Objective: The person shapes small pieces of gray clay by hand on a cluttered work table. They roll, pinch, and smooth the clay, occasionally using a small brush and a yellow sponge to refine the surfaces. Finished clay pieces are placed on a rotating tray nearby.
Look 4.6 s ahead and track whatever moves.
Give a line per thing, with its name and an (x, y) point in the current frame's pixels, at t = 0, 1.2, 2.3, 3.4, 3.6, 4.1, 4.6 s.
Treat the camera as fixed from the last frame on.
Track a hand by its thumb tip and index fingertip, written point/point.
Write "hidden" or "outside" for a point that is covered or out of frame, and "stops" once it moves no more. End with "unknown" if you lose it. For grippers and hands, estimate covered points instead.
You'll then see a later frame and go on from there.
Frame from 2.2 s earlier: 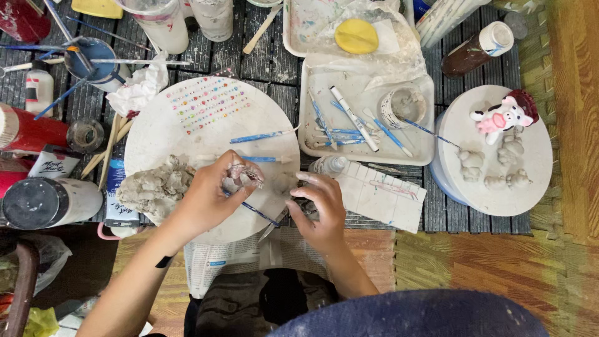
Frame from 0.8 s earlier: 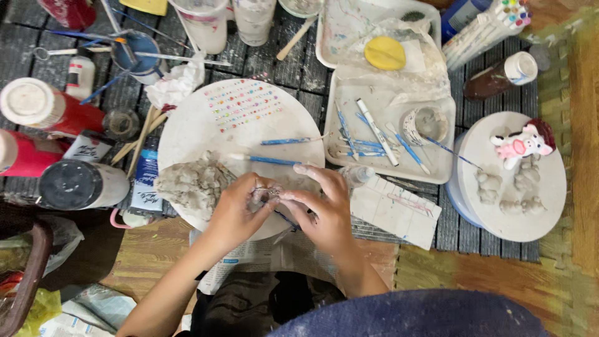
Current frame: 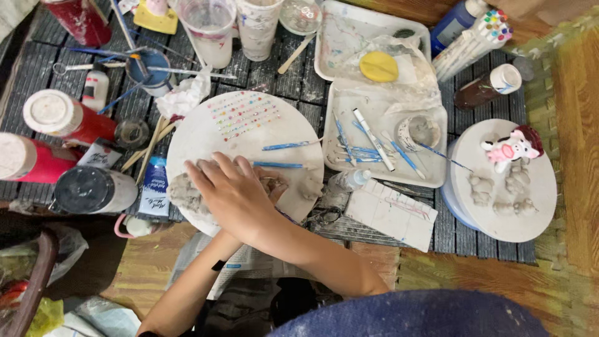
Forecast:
metal key ring with chain: (271, 185) (283, 194) (288, 184) stops
left hand: (281, 186)/(274, 175) (289, 205)/(271, 191) (288, 193)/(283, 179) stops
right hand: (207, 192)/(191, 166) (301, 202)/(306, 198) (314, 203)/(330, 186) (317, 205)/(328, 186) (317, 205)/(328, 187) stops

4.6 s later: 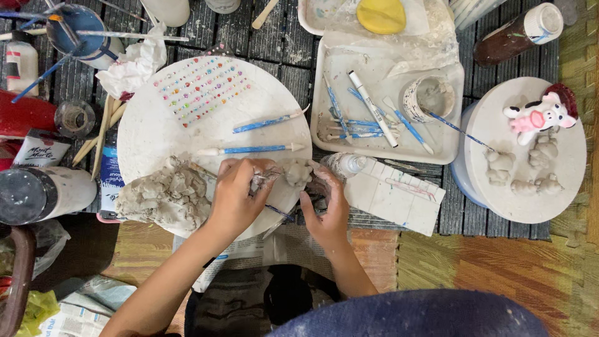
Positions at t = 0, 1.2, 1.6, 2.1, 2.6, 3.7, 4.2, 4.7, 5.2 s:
left hand: (271, 181)/(264, 167) (272, 184)/(269, 168) (275, 189)/(267, 174) (274, 189)/(266, 175) (274, 188)/(267, 176) (267, 192)/(270, 177) (273, 194)/(274, 183) (277, 198)/(278, 181) (275, 197)/(276, 177)
right hand: (303, 193)/(318, 171) (300, 196)/(316, 173) (298, 194)/(313, 171) (292, 192)/(303, 170) (293, 191)/(302, 171) (293, 193)/(305, 170) (311, 196)/(319, 174) stops

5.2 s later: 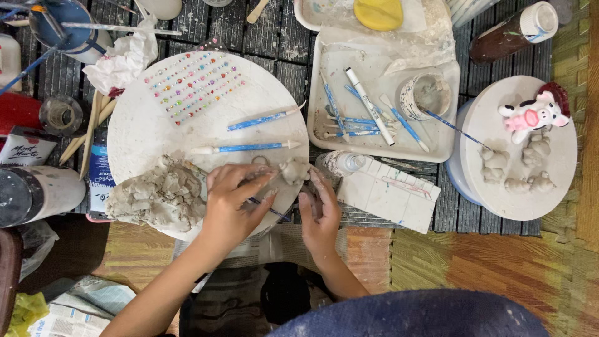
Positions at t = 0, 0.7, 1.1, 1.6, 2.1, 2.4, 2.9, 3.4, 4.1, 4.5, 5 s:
small gray clay figurine: (295, 170) (295, 169) (294, 169) (293, 167) (296, 148) (294, 141) (294, 141) (296, 142) stops
left hand: (271, 195)/(272, 176) (272, 179)/(271, 168) (267, 178)/(265, 155) (261, 178)/(256, 148) (240, 169)/(251, 143) (247, 153)/(258, 129) (252, 154)/(263, 131) (251, 150)/(258, 127) (245, 151)/(253, 124) (221, 188)/(219, 149) (272, 204)/(273, 175)
right hand: (302, 194)/(311, 172) (301, 194)/(310, 171) (300, 193)/(310, 170) (302, 188)/(310, 166) (283, 165)/(308, 139) (281, 150)/(298, 129) (283, 149)/(292, 129) (286, 151)/(301, 125) (287, 151)/(296, 126) (284, 154)/(304, 124) (290, 153)/(303, 126)

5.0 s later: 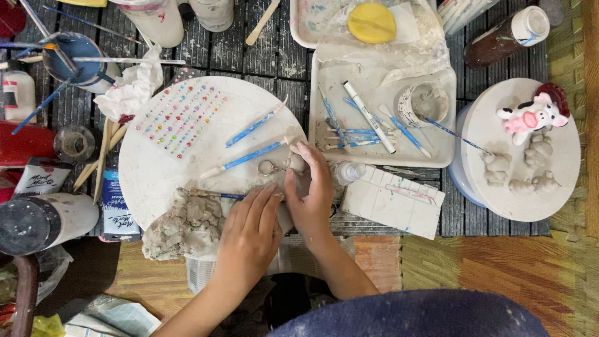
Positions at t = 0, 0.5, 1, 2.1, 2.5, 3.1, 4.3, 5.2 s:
small gray clay figurine: (297, 163) (296, 169) (297, 173) (292, 202) (293, 202) (295, 198) (291, 201) (292, 202)
left hand: (274, 221)/(274, 193) (273, 225)/(273, 192) (283, 216)/(274, 186) (281, 236)/(273, 202) (283, 238)/(274, 203) (286, 243)/(276, 208) (267, 215)/(267, 190) (256, 215)/(258, 199)
right hand: (290, 171)/(301, 144) (295, 186)/(306, 154) (297, 182)/(311, 159) (305, 219)/(308, 198) (303, 217)/(305, 200) (303, 231)/(317, 199) (283, 213)/(294, 188) (287, 219)/(283, 208)

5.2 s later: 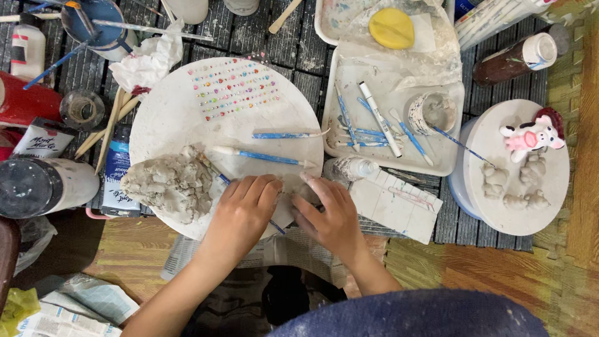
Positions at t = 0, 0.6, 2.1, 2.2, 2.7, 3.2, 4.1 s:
left hand: (270, 201)/(275, 184) (272, 205)/(275, 184) (269, 199)/(275, 182) (269, 199)/(274, 183) (270, 197)/(274, 181) (267, 196)/(271, 180) (286, 211)/(289, 178)
right hand: (296, 209)/(296, 197) (302, 208)/(304, 199) (323, 203)/(327, 185) (332, 202)/(334, 185) (318, 216)/(317, 199) (312, 213)/(320, 194) (315, 209)/(323, 200)

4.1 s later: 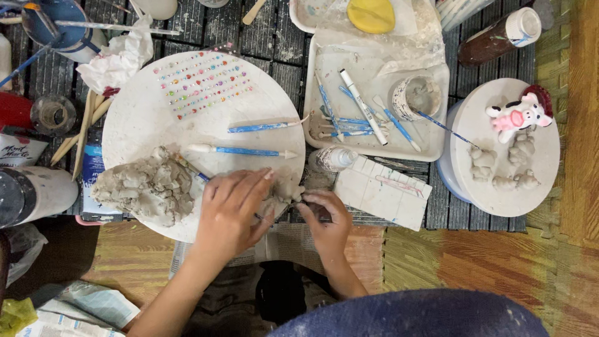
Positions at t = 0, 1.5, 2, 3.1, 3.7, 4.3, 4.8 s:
left hand: (268, 210)/(267, 176) (274, 213)/(273, 192) (274, 215)/(273, 194) (264, 208)/(257, 188) (262, 210)/(252, 185) (252, 211)/(243, 193) (246, 205)/(233, 180)
right hand: (300, 205)/(308, 196) (296, 210)/(298, 193) (293, 213)/(299, 191) (318, 196)/(316, 181) (297, 214)/(298, 201) (288, 214)/(290, 191) (295, 204)/(295, 187)

